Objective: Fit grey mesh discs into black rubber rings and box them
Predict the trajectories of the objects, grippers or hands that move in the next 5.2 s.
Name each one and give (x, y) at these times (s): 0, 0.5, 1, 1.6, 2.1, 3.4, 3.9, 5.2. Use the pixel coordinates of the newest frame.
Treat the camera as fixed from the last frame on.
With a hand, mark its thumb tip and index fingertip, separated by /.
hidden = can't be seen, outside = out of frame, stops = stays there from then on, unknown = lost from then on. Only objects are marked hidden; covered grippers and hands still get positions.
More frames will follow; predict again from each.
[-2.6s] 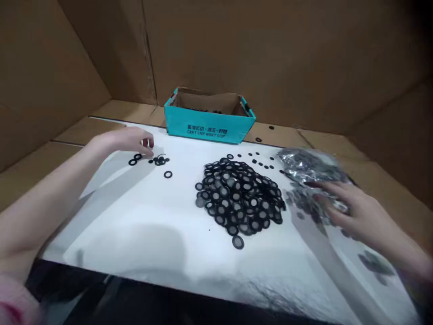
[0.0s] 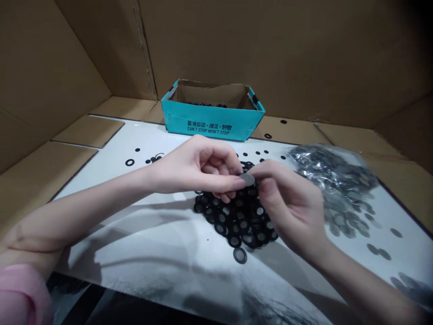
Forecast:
black rubber ring: (246, 182) (242, 188) (241, 192) (246, 198) (244, 200) (236, 190) (241, 184) (236, 187)
grey mesh disc: (247, 180) (242, 186) (241, 192) (244, 198) (243, 200) (236, 190) (241, 186) (237, 189)
left hand: (246, 188)/(240, 186) (246, 189)/(237, 190) (242, 196)/(231, 197) (246, 203)/(231, 201) (245, 204)/(231, 205) (238, 198)/(228, 200) (245, 193)/(234, 193) (238, 198)/(230, 196)
right hand: (247, 179)/(247, 190) (235, 193)/(240, 205) (237, 196)/(239, 209) (238, 202)/(242, 215) (238, 202)/(242, 216) (244, 188)/(244, 204) (248, 186)/(248, 204) (245, 189)/(244, 201)

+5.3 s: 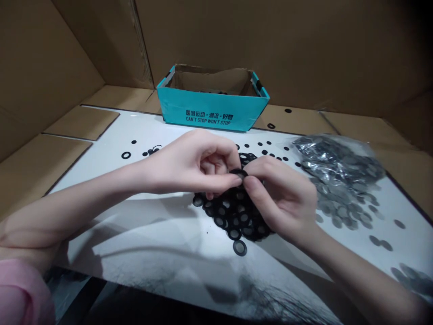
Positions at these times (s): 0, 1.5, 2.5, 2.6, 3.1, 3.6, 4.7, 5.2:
black rubber ring: (238, 175) (241, 177) (251, 173) (252, 174) (254, 172) (245, 169) (240, 171) (237, 171)
grey mesh disc: (239, 176) (241, 178) (251, 174) (252, 175) (254, 173) hidden hidden (237, 171)
left hand: (240, 186)/(233, 181) (242, 186)/(235, 186) (248, 184)/(234, 186) (244, 183)/(234, 188) (245, 181)/(232, 188) (246, 172)/(229, 181) (237, 170)/(224, 180) (239, 161)/(220, 179)
right hand: (246, 178)/(244, 192) (250, 176)/(247, 190) (256, 179)/(253, 185) (252, 182)/(253, 182) (253, 178)/(251, 178) (246, 175)/(246, 176) (238, 177)/(240, 181) (234, 179)/(237, 169)

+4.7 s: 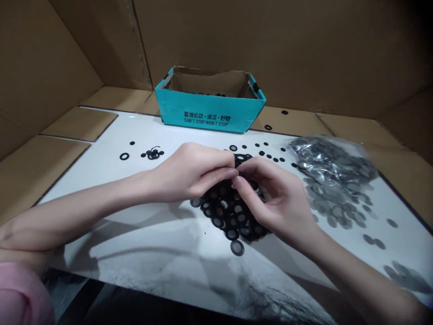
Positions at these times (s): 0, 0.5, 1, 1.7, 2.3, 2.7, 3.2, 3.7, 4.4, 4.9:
black rubber ring: (236, 172) (233, 173) (245, 169) hidden hidden hidden hidden hidden hidden hidden
grey mesh disc: hidden (233, 173) (245, 169) hidden hidden hidden hidden hidden hidden hidden
black rubber ring: (159, 169) (159, 169) (159, 169) (162, 169) (162, 167) (170, 158) (226, 166) (235, 169) (233, 175) (245, 165)
grey mesh disc: hidden hidden hidden hidden (327, 202) (350, 192) (236, 172) (236, 167) (233, 174) (245, 165)
left hand: (233, 171)/(221, 182) (235, 163)/(217, 180) (209, 133)/(199, 150) (159, 168)/(159, 167) (159, 168)/(162, 166) (170, 159)/(167, 161) (225, 169)/(219, 167) (237, 177)/(231, 176) (235, 186)/(221, 182) (246, 169)/(232, 174)
right hand: (235, 179)/(237, 182) (231, 180)/(233, 170) (248, 174)/(242, 166) (336, 202)/(332, 190) (332, 208)/(337, 205) (345, 193)/(356, 195) (238, 167)/(251, 162) (235, 166)/(239, 183) (237, 172)/(238, 187) (246, 167)/(248, 186)

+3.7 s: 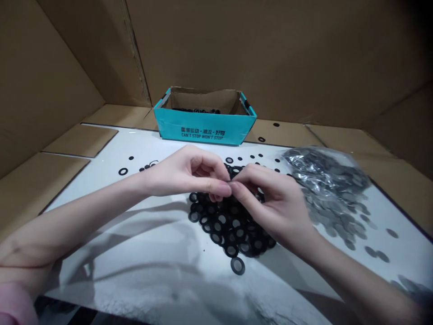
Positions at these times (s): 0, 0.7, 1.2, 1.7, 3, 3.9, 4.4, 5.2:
black rubber ring: (229, 185) (227, 190) (238, 181) (241, 186) (235, 187) (226, 188) (230, 188) (230, 183)
grey mesh disc: (230, 183) (227, 189) (238, 180) (241, 185) (235, 187) (226, 189) (230, 189) (230, 184)
left hand: (231, 193)/(226, 191) (230, 202)/(216, 197) (239, 185)/(227, 190) (243, 184)/(227, 193) (240, 194)/(228, 194) (228, 196)/(219, 195) (231, 197)/(225, 197) (232, 194)/(227, 187)
right hand: (229, 182)/(234, 199) (231, 187)/(233, 203) (239, 182)/(242, 201) (239, 185)/(241, 204) (243, 183)/(246, 203) (234, 187)/(237, 202) (237, 186)/(239, 200) (233, 185)/(233, 197)

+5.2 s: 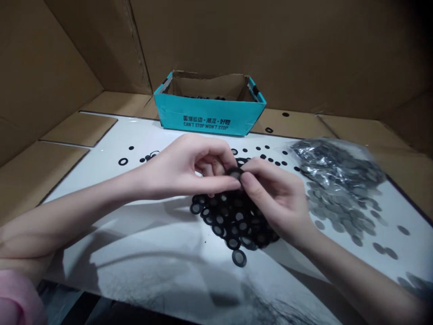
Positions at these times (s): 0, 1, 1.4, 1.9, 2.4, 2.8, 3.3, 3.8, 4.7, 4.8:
black rubber ring: (235, 174) (243, 182) (240, 183) (241, 185) (237, 182) (236, 191) (238, 191) (240, 190) (246, 184) (247, 183)
grey mesh disc: (235, 175) (239, 181) (241, 183) (239, 183) (237, 182) (238, 185) (239, 188) (240, 191) (246, 184) (247, 183)
left hand: (238, 186)/(232, 179) (258, 200)/(238, 187) (254, 199)/(230, 182) (237, 190)/(221, 196) (241, 191)/(247, 172) (232, 187)/(236, 177) (229, 186)/(216, 191) (231, 193)/(231, 184) (239, 191)/(231, 194) (238, 188)/(228, 194)
right hand: (239, 177)/(238, 189) (242, 178)/(238, 188) (238, 179)/(234, 181) (232, 192)/(229, 187) (237, 192)/(235, 180) (233, 200)/(229, 195) (234, 203)/(230, 192) (249, 190)/(248, 192) stops

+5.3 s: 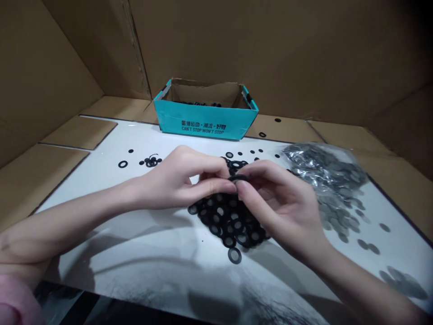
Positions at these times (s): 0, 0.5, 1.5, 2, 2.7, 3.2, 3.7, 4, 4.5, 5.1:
black rubber ring: (239, 180) (237, 182) (230, 183) (233, 180) hidden hidden hidden hidden hidden hidden
grey mesh disc: (239, 181) (237, 183) (230, 183) (233, 180) hidden hidden hidden hidden hidden hidden
black rubber ring: (122, 164) (122, 164) (122, 164) (122, 164) (122, 164) (117, 167) (116, 169) (115, 171) hidden (242, 203)
grey mesh disc: hidden hidden hidden hidden hidden hidden (345, 225) (344, 223) (302, 214) (243, 196)
left hand: (233, 188)/(219, 194) (232, 189)/(215, 198) (231, 181)/(212, 193) (230, 171)/(216, 184) (147, 152)/(141, 150) (125, 168)/(122, 161) unknown
right hand: (238, 183)/(238, 184) (239, 181)/(239, 184) (224, 190)/(229, 181) (235, 186)/(235, 175) (304, 195)/(336, 155) (347, 232)/(346, 223) (349, 230)/(351, 230) (353, 225)/(361, 228) (300, 220)/(313, 206) (243, 196)/(248, 192)

